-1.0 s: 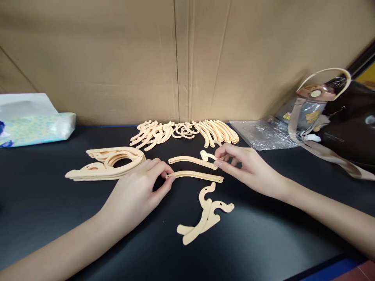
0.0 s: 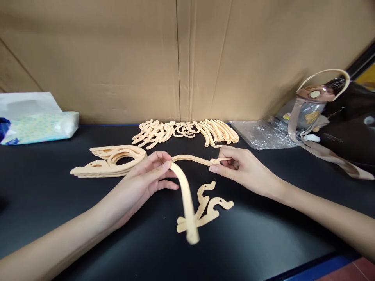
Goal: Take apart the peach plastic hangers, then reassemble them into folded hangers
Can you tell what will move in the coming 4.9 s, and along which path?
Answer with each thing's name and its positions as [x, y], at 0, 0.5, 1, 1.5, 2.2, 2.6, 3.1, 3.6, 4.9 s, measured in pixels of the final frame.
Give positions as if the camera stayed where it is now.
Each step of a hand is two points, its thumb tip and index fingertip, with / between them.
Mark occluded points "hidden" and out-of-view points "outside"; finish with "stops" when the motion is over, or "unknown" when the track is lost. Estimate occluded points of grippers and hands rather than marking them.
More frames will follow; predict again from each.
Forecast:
peach hanger hook: [225, 159] [223, 152] [212, 154] [212, 157] [210, 159] [207, 159] [207, 163] [212, 162] [202, 163]
peach curved hanger arm: [187, 199] [152, 210] [167, 195] [161, 195] [163, 190] [165, 189] [168, 189] [169, 189] [169, 181]
left hand: [173, 160]/[173, 163] [182, 175]/[177, 163] [189, 184]/[185, 195] [189, 189]/[179, 204] [192, 186]/[183, 197] [192, 191]/[183, 200] [197, 195]/[185, 202] [197, 198]/[186, 206] [192, 187]/[180, 196]
right hand: [208, 167]/[232, 169] [206, 174]/[203, 168] [203, 185]/[202, 182] [197, 194]/[203, 182] [196, 198]/[202, 188] [197, 192]/[203, 183] [196, 194]/[201, 187] [197, 196]/[203, 187] [198, 187]/[202, 182]

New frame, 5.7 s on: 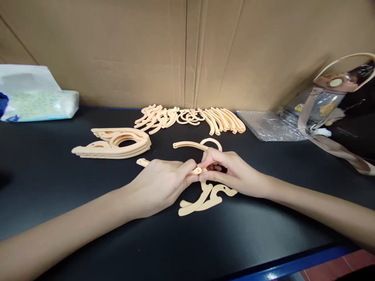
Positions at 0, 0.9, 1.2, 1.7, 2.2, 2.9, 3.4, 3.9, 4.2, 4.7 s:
peach hanger hook: [217, 146] [203, 146] [199, 145] [177, 129] [183, 137] [191, 143] [191, 142] [188, 136] [188, 131] [196, 117]
peach curved hanger arm: [171, 167] [169, 188] [165, 191] [153, 190] [151, 192] [152, 197] [151, 200] [154, 198] [156, 192] [179, 162]
peach curved hanger arm: [196, 145] [196, 145] [196, 145] [201, 145] [210, 160] [210, 165] [211, 166] [210, 163] [210, 161] [223, 143]
left hand: [198, 174]/[185, 183] [201, 173]/[205, 174] [197, 171]/[198, 178] [185, 149]/[190, 153] [185, 149]/[193, 155] [192, 160]/[203, 165] [194, 168]/[204, 168] [191, 164]/[196, 155] [190, 159]/[197, 151] [190, 163]/[192, 153]
right hand: [199, 177]/[203, 176] [200, 172]/[188, 162] [203, 170]/[190, 161] [215, 141]/[213, 147] [211, 159]/[219, 162] [212, 164]/[221, 163] [212, 165]/[221, 164] [210, 161]/[221, 164] [210, 160]/[224, 165] [227, 144]/[233, 143]

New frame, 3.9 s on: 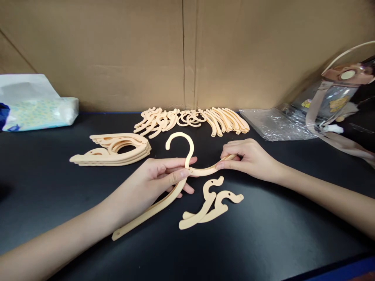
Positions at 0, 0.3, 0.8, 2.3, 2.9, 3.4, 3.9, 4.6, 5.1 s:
peach hanger hook: [188, 141] [188, 136] [197, 120] [206, 136] [206, 136] [205, 136] [208, 134] [209, 135] [208, 140]
peach curved hanger arm: [155, 208] [156, 202] [180, 168] [194, 174] [198, 170] [192, 175] stops
peach curved hanger arm: [213, 169] [213, 166] [227, 146] [235, 154] stops
peach S-shaped hanger clip: [207, 205] [207, 205] [207, 205] [201, 211] [183, 190] [151, 184] stops
left hand: [192, 171]/[198, 160] [192, 165]/[199, 155] [191, 170]/[194, 157] [182, 167]/[180, 192] [191, 190]/[185, 196] [156, 181]/[146, 198] [178, 190]/[154, 194] [173, 186]/[157, 195] [164, 183]/[163, 189]
right hand: [214, 166]/[225, 168] [213, 165]/[228, 168] [230, 147]/[237, 145] [223, 183]/[214, 180] [203, 173]/[203, 187] [206, 171]/[198, 164] [206, 173]/[204, 172] [205, 177]/[206, 174] [205, 178]/[206, 172]

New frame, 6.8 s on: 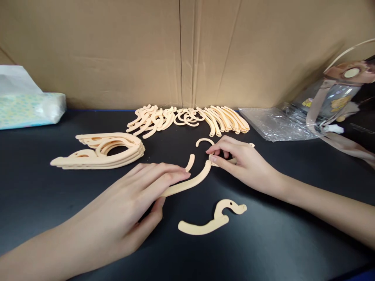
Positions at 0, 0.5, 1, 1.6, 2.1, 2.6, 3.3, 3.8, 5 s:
peach hanger hook: [209, 142] [205, 145] [195, 159] [191, 158] [184, 174] [182, 171] [175, 165] stops
peach curved hanger arm: [190, 183] [188, 179] [183, 179] [170, 155] [164, 155] [158, 156] [158, 154] [158, 155] [160, 151]
peach curved hanger arm: [233, 158] [233, 164] [225, 170] [205, 182] [189, 205] [182, 204] [179, 193] stops
peach S-shaped hanger clip: [181, 173] [171, 171] [171, 164] [177, 148] [176, 151] [174, 152] [176, 151] [176, 151] [176, 145]
peach S-shaped hanger clip: [216, 222] [216, 222] [216, 222] [216, 222] [218, 233] [254, 229] [236, 187] [239, 187] [239, 204]
left hand: [159, 197]/[191, 179] [161, 188]/[185, 177] [166, 190]/[179, 176] [174, 197]/[192, 182] [168, 188]/[165, 182] [203, 215]/[203, 201] [198, 195]/[203, 195] [198, 196]/[209, 180] [199, 200]/[212, 195]
right hand: [211, 158]/[208, 158] [208, 165]/[206, 162] [208, 183]/[203, 178] [208, 202]/[193, 194] [237, 222]/[246, 236] [240, 210]/[268, 204] [231, 191]/[230, 193] [236, 185]/[235, 193] [236, 207]/[243, 217]

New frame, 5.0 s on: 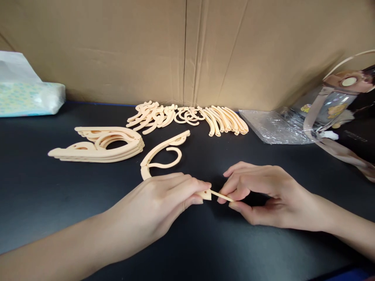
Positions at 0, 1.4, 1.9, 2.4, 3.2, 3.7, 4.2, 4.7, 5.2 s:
peach hanger hook: [177, 159] [183, 163] [182, 164] [182, 164] [190, 164] [195, 170] [203, 175] [221, 183] [218, 184]
peach curved hanger arm: [159, 147] [166, 148] [164, 149] [164, 150] [169, 155] [174, 162] [179, 170] [197, 190] [210, 211]
peach curved hanger arm: [179, 191] [181, 196] [181, 197] [181, 196] [196, 215] [202, 224] [212, 201] [228, 192] [227, 184]
peach S-shaped hanger clip: [176, 142] [183, 145] [182, 147] [181, 147] [183, 146] [187, 152] [190, 158] [203, 169] [193, 183]
peach S-shaped hanger clip: [234, 202] [233, 223] [233, 227] [235, 222] [224, 197] [226, 204] [227, 188] [220, 170] [209, 173]
left hand: [196, 197]/[209, 192] [201, 204]/[206, 207] [203, 205]/[202, 217] [203, 209]/[217, 189] [180, 167]/[187, 154] [184, 177]/[189, 159] [170, 172]/[192, 163] [189, 184]/[202, 175] [199, 206]/[206, 197]
right hand: [232, 204]/[238, 214] [249, 246]/[232, 235] [249, 244]/[235, 240] [244, 224]/[242, 238] [243, 198]/[232, 225] [227, 236]/[216, 207] [243, 202]/[209, 205] [231, 176]/[223, 170] [230, 195]/[212, 188]

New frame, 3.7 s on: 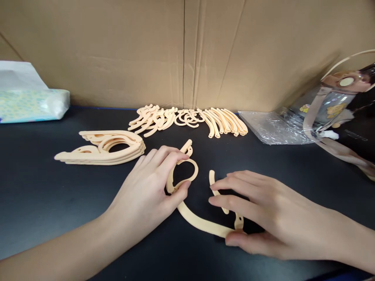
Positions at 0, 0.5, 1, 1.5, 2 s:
peach hanger hook: [195, 172] [203, 176] [220, 183] [218, 185] [214, 189]
peach curved hanger arm: [174, 164] [179, 172] [197, 191] [209, 211] [209, 224]
peach curved hanger arm: [202, 224] [212, 202] [227, 192] [226, 184] [223, 185]
peach S-shaped hanger clip: [187, 154] [190, 159] [203, 170] [193, 184] [195, 207]
peach S-shaped hanger clip: [226, 205] [227, 188] [219, 171] [208, 175] [202, 189]
left hand: [185, 178]/[189, 161] [170, 174]/[192, 165] [189, 185]/[201, 177] [199, 207]/[206, 197] [212, 226]/[212, 180]
right hand: [227, 236]/[215, 208] [242, 202]/[209, 206] [230, 177]/[222, 171] [229, 195]/[212, 189] [220, 197]/[210, 175]

